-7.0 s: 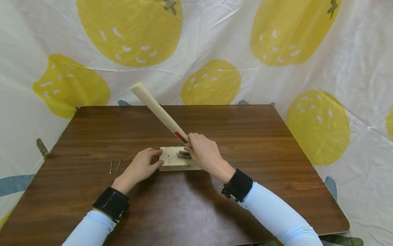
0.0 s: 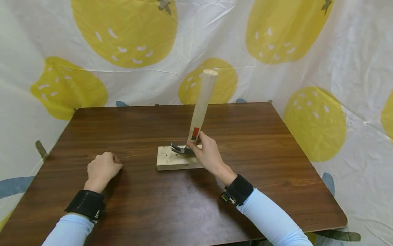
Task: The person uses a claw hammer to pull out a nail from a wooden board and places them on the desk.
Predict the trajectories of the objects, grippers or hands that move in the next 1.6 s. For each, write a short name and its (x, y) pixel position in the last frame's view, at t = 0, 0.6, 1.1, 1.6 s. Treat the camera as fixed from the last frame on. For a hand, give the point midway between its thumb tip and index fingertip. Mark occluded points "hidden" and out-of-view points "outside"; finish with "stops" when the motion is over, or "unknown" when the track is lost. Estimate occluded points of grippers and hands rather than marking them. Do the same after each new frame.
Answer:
left hand: (124, 163) (118, 164) (125, 158) (153, 148)

